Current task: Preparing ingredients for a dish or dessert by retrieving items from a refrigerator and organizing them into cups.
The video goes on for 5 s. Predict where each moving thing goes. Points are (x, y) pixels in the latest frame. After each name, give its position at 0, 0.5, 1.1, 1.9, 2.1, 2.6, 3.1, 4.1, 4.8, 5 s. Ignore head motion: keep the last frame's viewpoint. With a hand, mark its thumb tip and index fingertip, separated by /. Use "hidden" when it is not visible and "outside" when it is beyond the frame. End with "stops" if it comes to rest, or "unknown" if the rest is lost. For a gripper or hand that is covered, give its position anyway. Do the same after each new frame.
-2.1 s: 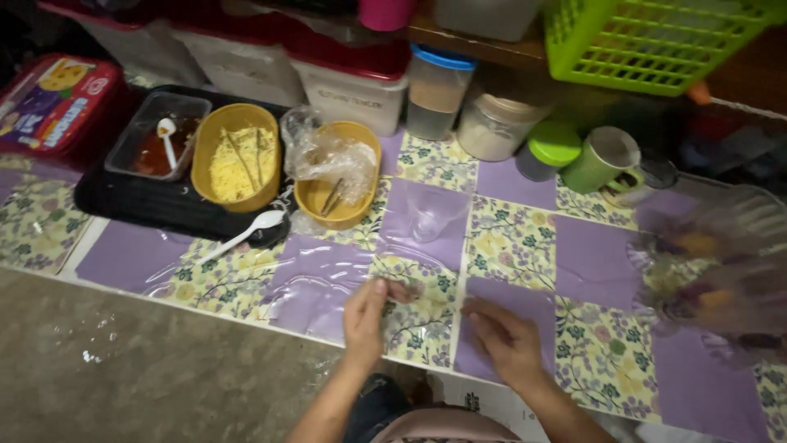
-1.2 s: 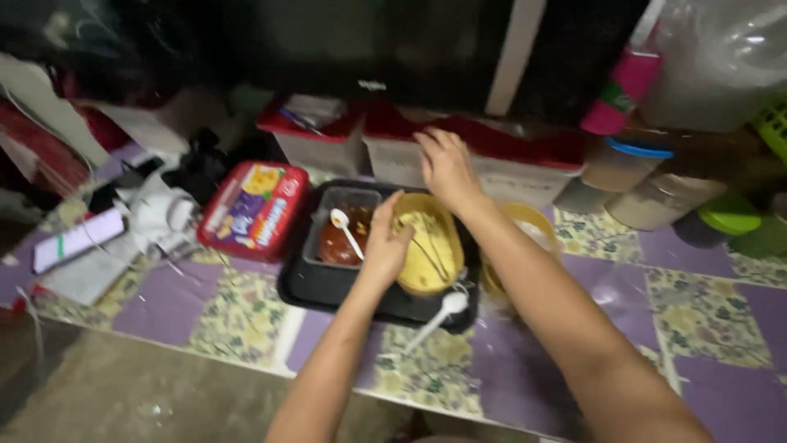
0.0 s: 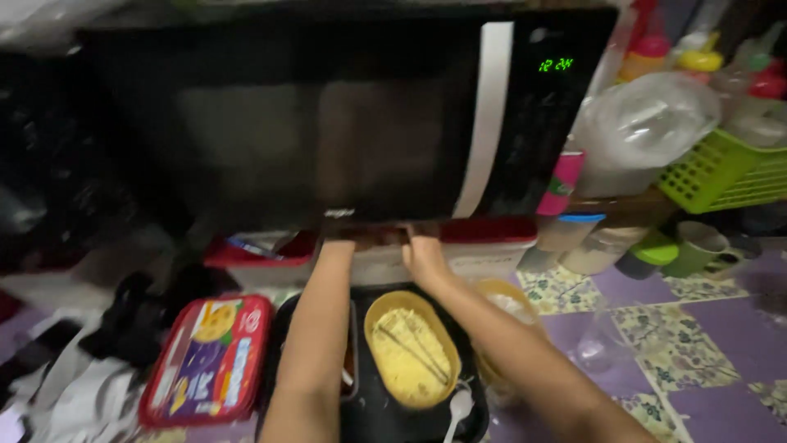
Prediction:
small clear plastic bag: hidden hidden hidden (412, 334) (487, 368) outside outside (608, 279) (643, 275) (655, 265)
portion of yellow food pieces: hidden hidden hidden (425, 333) (492, 370) outside outside (585, 265) (622, 266) (624, 259)
left hand: (376, 214)/(375, 207) (363, 212)/(361, 208) (352, 253)/(345, 254) (403, 351)/(401, 335) (471, 373)/(465, 347) (638, 430)/(642, 414) (701, 435)/outside (633, 276)/(595, 263) (660, 237)/(673, 250) (650, 274)/(644, 259)
right hand: (408, 245)/(405, 230) (402, 246)/(394, 231) (406, 240)/(399, 224) (429, 353)/(422, 312) (493, 392)/(491, 356) (643, 436)/(640, 410) (721, 433)/(712, 433) (678, 332)/(654, 281) (642, 312)/(649, 312) (696, 292)/(686, 287)

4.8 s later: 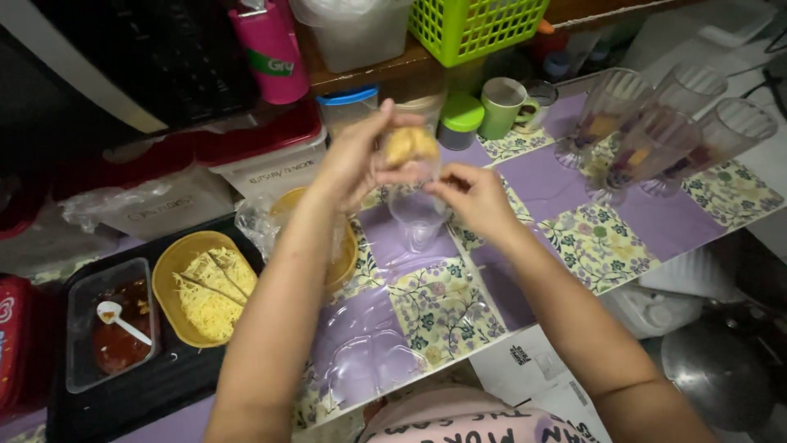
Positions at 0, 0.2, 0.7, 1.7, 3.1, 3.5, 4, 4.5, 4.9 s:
small clear plastic bag: (411, 153) (410, 141) (395, 138) (411, 184) (389, 196) (273, 240) (92, 220) (135, 186) hidden
portion of yellow food pieces: (409, 146) (402, 138) (397, 133) (412, 191) (416, 233) stops
red storage container lid: (123, 165) (123, 165) (123, 165) (123, 165) (123, 165) (123, 165) (121, 171) (138, 167) (111, 176)
left hand: (392, 108)/(419, 119) (390, 152)/(396, 136) (389, 120)/(380, 113) (405, 161)/(404, 153) (358, 194)/(361, 168) (264, 243)/(265, 214) (131, 246)/(86, 220) (164, 198)/(144, 191) (153, 188)/(151, 198)
right hand: (430, 191)/(439, 189) (457, 159)/(454, 156) (428, 209)/(424, 179) (449, 157)/(445, 153) (417, 192)/(411, 182) (290, 228)/(276, 212) (145, 185)/(142, 167) (167, 168)/(172, 159) (148, 229)/(129, 205)

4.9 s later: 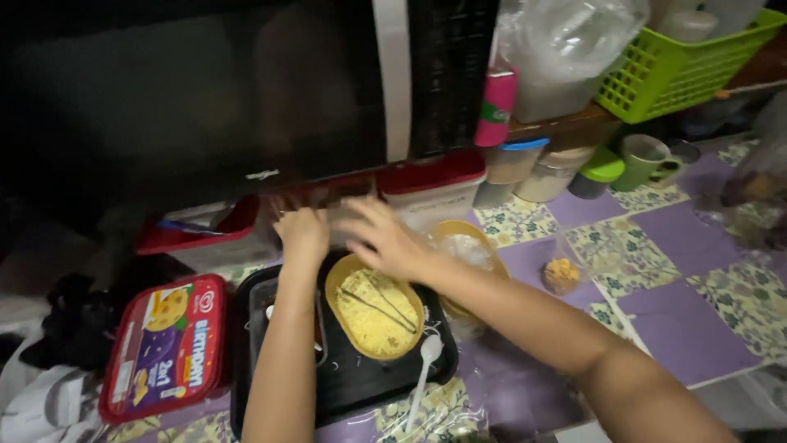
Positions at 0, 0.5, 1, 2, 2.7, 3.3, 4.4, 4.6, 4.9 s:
left hand: (321, 209)/(313, 218) (352, 245)/(340, 226) (617, 361)/(623, 335) outside outside outside (710, 429)/(698, 413) outside outside
right hand: (351, 243)/(342, 221) (480, 374)/(471, 362) (717, 413)/(719, 400) outside outside outside (764, 423)/(758, 428) outside outside

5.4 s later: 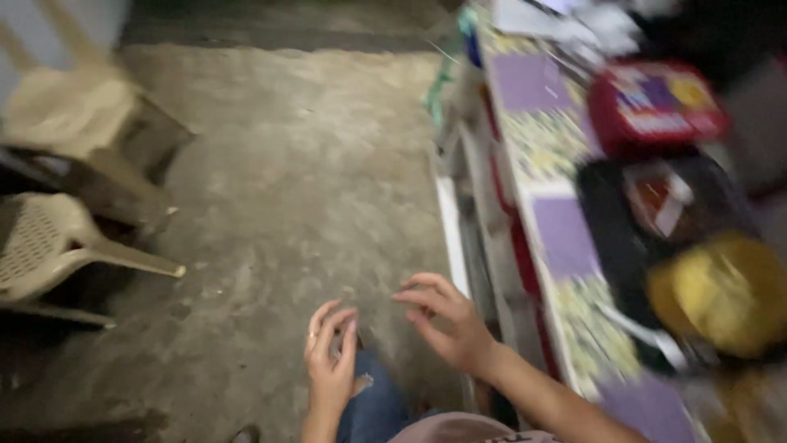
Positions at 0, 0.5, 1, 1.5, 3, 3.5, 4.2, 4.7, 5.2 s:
left hand: (351, 324)/(350, 312) (206, 127)/(189, 104) outside outside outside outside outside outside outside
right hand: (414, 311)/(399, 295) (275, 104)/(259, 80) outside outside outside outside outside outside outside

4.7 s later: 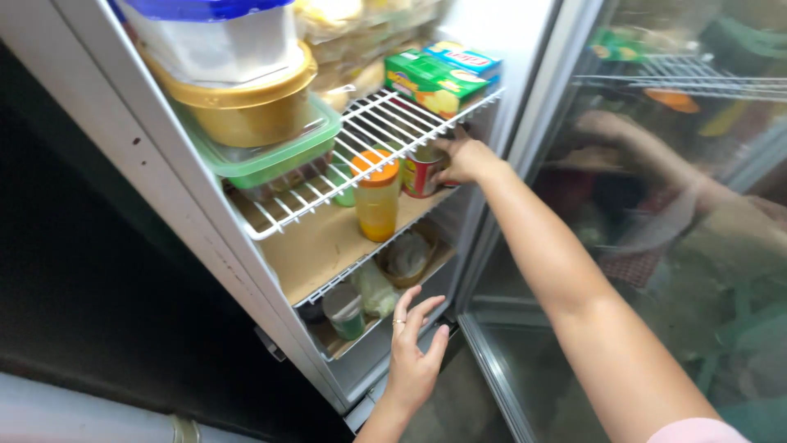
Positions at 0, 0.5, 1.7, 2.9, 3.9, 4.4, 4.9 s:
glass refrigerator door: (639, 221) (639, 221) (683, 321) (575, 360) (363, 285) stops
open red and yellow can with spoon: (422, 171) (457, 199) outside outside outside outside hidden
open red, yellow and white can with spoon: (453, 145) (494, 168) outside outside outside hidden hidden
left hand: (445, 329)/(439, 299) (467, 355)/(465, 327) outside/(728, 406) outside outside outside outside
right hand: (439, 179)/(430, 143) (483, 221)/(482, 202) outside outside outside outside unknown

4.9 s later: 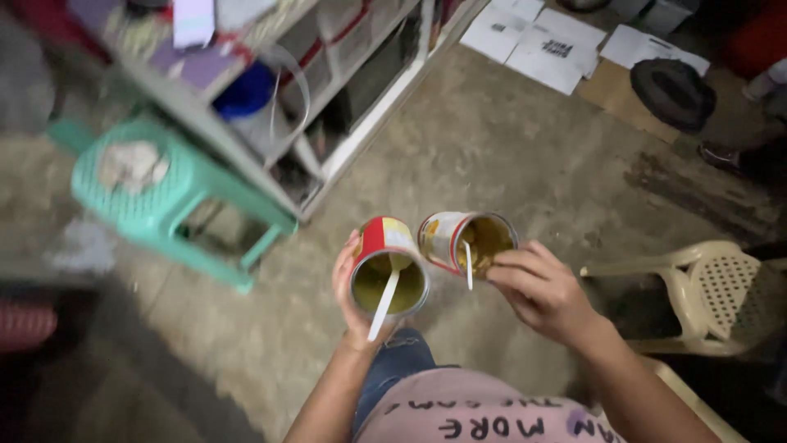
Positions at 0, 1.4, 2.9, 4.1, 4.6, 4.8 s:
open red and yellow can with spoon: (387, 271) outside hidden hidden hidden hidden
open red, yellow and white can with spoon: (469, 244) outside hidden hidden hidden hidden
left hand: (411, 283)/(349, 263) outside (488, 209)/(488, 215) unknown
right hand: (498, 287)/(491, 275) outside (439, 167)/(438, 167) unknown

